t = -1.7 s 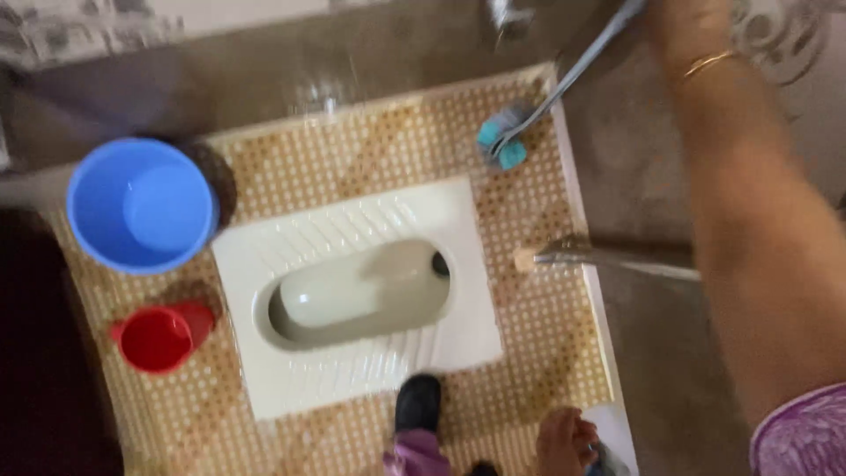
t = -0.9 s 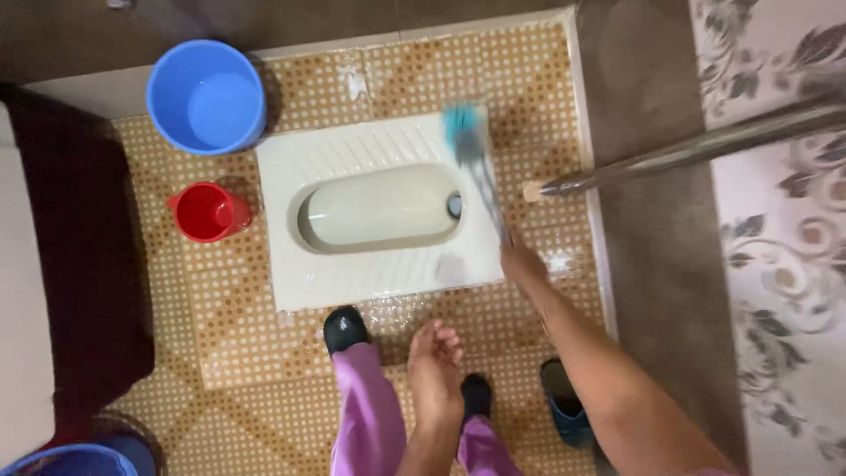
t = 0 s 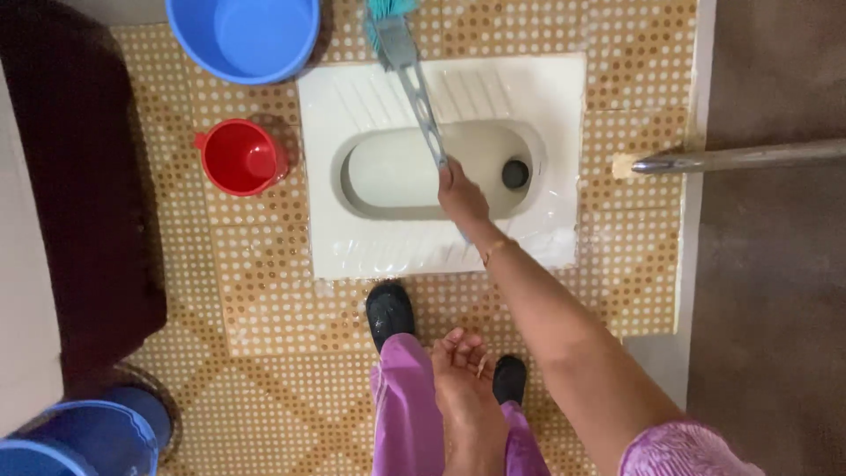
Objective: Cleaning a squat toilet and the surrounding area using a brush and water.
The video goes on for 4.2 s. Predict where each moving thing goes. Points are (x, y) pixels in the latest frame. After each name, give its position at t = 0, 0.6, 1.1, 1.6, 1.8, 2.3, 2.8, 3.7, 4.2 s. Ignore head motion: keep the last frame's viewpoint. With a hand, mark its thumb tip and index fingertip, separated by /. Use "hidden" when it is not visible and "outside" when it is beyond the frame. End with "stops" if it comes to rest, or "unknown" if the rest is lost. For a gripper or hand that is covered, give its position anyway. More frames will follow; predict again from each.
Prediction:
grey toilet brush with teal bristles: (414, 90) (490, 172) (601, 116) (659, 70) (493, 85) (672, 109) (660, 123) (645, 159) (581, 186)
left hand: (440, 345)/(459, 338) (442, 336)/(460, 330) (459, 322)/(482, 323) (476, 324)/(500, 321) (486, 317)/(507, 321) (488, 326)/(506, 325) (490, 330)/(516, 334) (490, 340)/(517, 346) (490, 343)/(508, 348)
right hand: (446, 175)/(448, 167) (523, 258)/(526, 241) (520, 177)/(524, 174) (605, 134)/(607, 135) (546, 157)/(554, 152) (659, 179)/(668, 177) (640, 198)/(640, 208) (621, 223)/(609, 235) (592, 273)/(594, 269)

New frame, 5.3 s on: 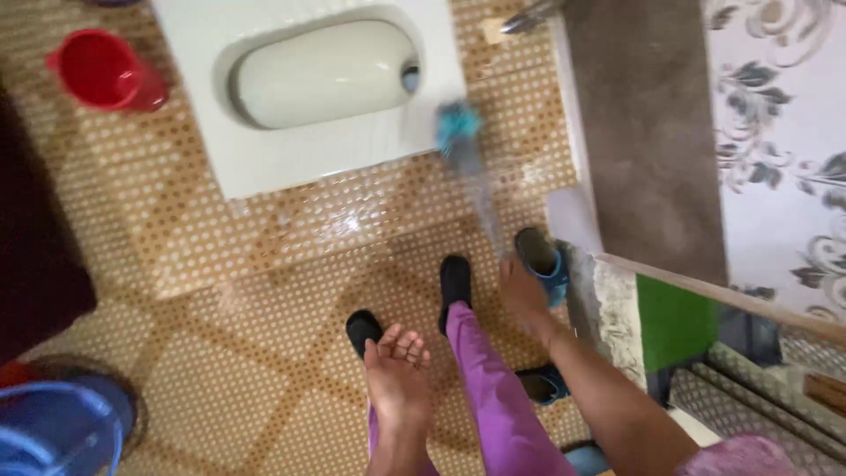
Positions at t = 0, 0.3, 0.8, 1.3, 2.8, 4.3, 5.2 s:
grey toilet brush with teal bristles: (476, 188) (415, 205) (337, 233) (269, 281) (337, 290) (470, 160) (488, 129)
left hand: (367, 342)/(399, 332) (335, 369)/(369, 354) (327, 397)/(351, 378) (306, 411)/(328, 392) (255, 448)/(284, 433) (369, 301)/(403, 290) (405, 197)/(438, 198)
right hand: (504, 257)/(513, 247) (452, 267)/(458, 264) (390, 285)/(399, 269) (338, 315)/(330, 290) (381, 354)/(390, 329) (493, 224)/(500, 193) (509, 207)/(518, 183)

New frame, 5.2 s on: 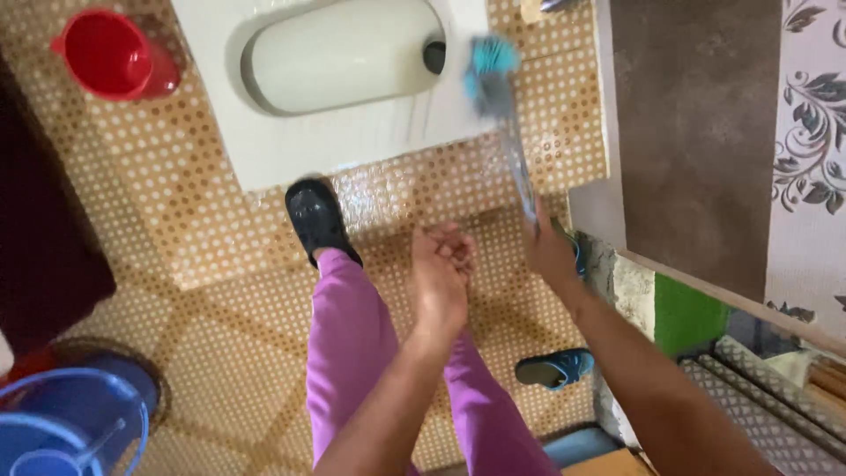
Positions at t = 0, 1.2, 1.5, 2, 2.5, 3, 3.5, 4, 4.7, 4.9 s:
grey toilet brush with teal bristles: (510, 135) outside outside outside (331, 57) (286, 61) (394, 101) (365, 50) (428, 64) (435, 71)
left hand: (417, 229)/(453, 231) (387, 212)/(426, 208) (376, 199)/(401, 190) (317, 195)/(348, 180) (304, 193)/(333, 176) (292, 198)/(321, 181) (294, 194)/(319, 180) (291, 176)/(320, 161) (314, 158)/(335, 147) (321, 168)/(341, 154)
right hand: (526, 224)/(538, 198) (454, 36)/(465, 24) (436, 93)/(447, 69) (340, 67)/(343, 38) (400, 131)/(406, 115) (315, 67)/(308, 87) (388, 146)/(390, 143) (374, 68)/(363, 77) (458, 71)/(446, 65) (444, 70)/(439, 74)

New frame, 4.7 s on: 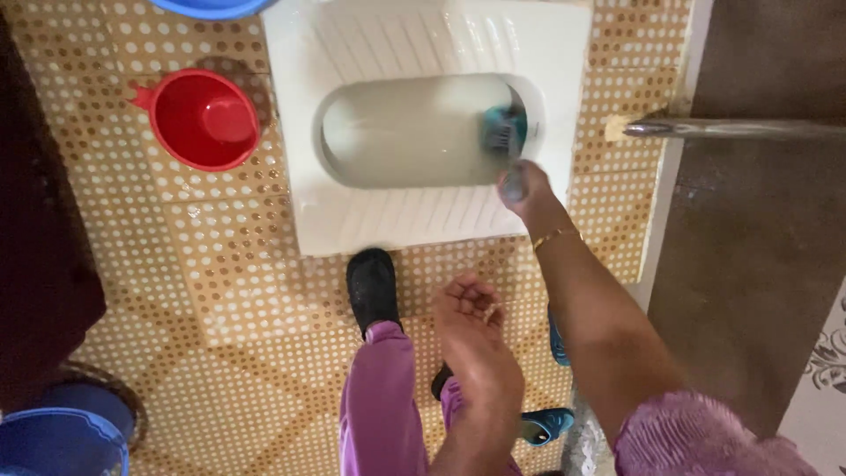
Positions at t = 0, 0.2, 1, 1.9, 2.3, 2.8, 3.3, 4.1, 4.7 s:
grey toilet brush with teal bristles: (510, 152) (513, 157) (471, 179) (478, 179) (433, 155) (455, 125) (405, 131) (506, 159) (510, 163)
left hand: (445, 291)/(470, 281) (449, 300)/(474, 289) (418, 304)/(453, 294) (415, 304)/(447, 290) (412, 308)/(447, 295) (399, 313)/(432, 299) (387, 310)/(420, 297) (413, 306)/(447, 294) (418, 305)/(453, 290)
right hand: (541, 166)/(529, 157) (523, 159)/(517, 161) (456, 256)/(449, 219) (485, 248)/(484, 226) (465, 218)/(465, 198) (463, 120)/(454, 124) (425, 135)/(424, 139) (499, 192)/(511, 180) (529, 186)/(533, 178)

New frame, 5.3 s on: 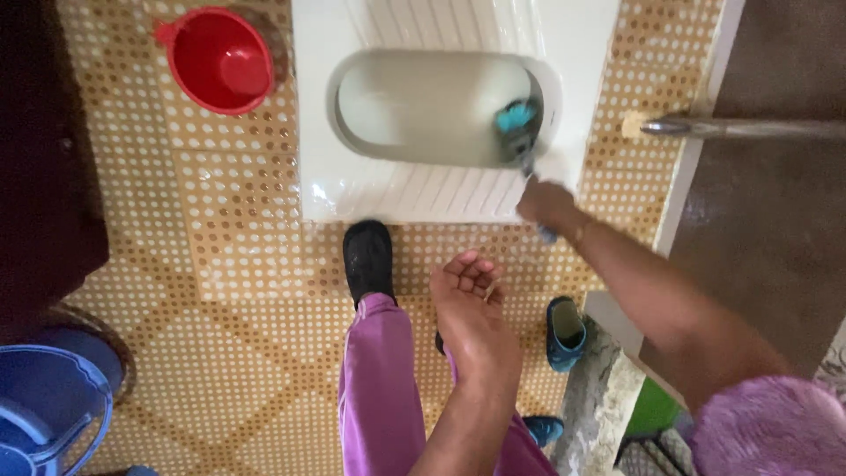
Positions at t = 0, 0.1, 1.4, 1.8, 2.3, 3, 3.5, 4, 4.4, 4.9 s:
grey toilet brush with teal bristles: (526, 159) (456, 174) (466, 168) (435, 117) (413, 139) (509, 112) (510, 115) (496, 100) (406, 178) (411, 168)
left hand: (435, 268)/(469, 259) (431, 266)/(466, 252) (422, 274)/(459, 265) (378, 283)/(415, 269) (362, 287)/(402, 266) (380, 280)/(421, 267) (397, 282)/(435, 268) (410, 276)/(446, 266) stops
right hand: (524, 199)/(532, 181) (471, 234)/(476, 226) (493, 202)/(487, 176) (458, 124)/(457, 134) (436, 152)/(425, 167) (508, 106)/(498, 110) (508, 115)/(503, 111) (491, 94)/(483, 95) (414, 237)/(426, 211) (447, 216)/(445, 185)

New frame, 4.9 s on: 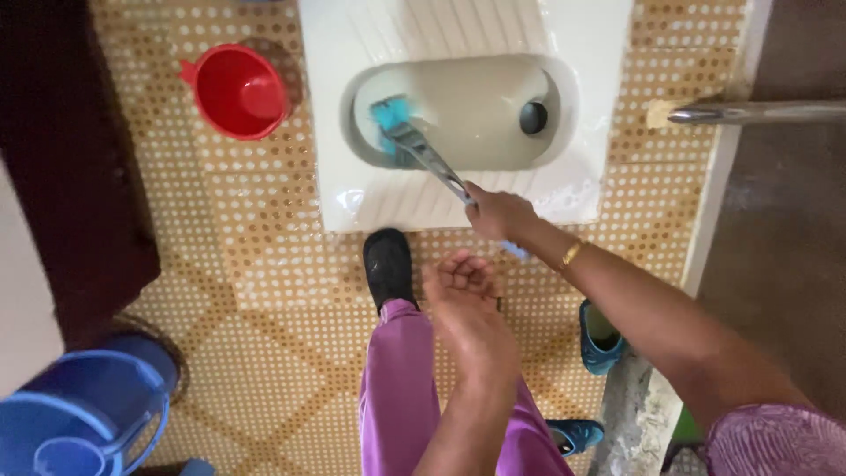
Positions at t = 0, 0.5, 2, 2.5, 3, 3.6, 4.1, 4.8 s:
grey toilet brush with teal bristles: (436, 164) (464, 164) (559, 126) (482, 152) (472, 158) (421, 159) (524, 150) (582, 136)
left hand: (425, 268)/(463, 258) (457, 268)/(498, 259) (465, 247)/(500, 236) (461, 249)/(496, 241) (463, 250)/(499, 241) (445, 246)/(483, 236) (455, 252)/(485, 246) (443, 258)/(479, 249)
right hand: (471, 211)/(469, 181) (500, 211)/(498, 183) (563, 162)/(570, 145) (488, 202)/(495, 188) (500, 225)/(505, 212) (499, 222)/(502, 206) (573, 185)/(563, 168) (635, 197)/(607, 159)

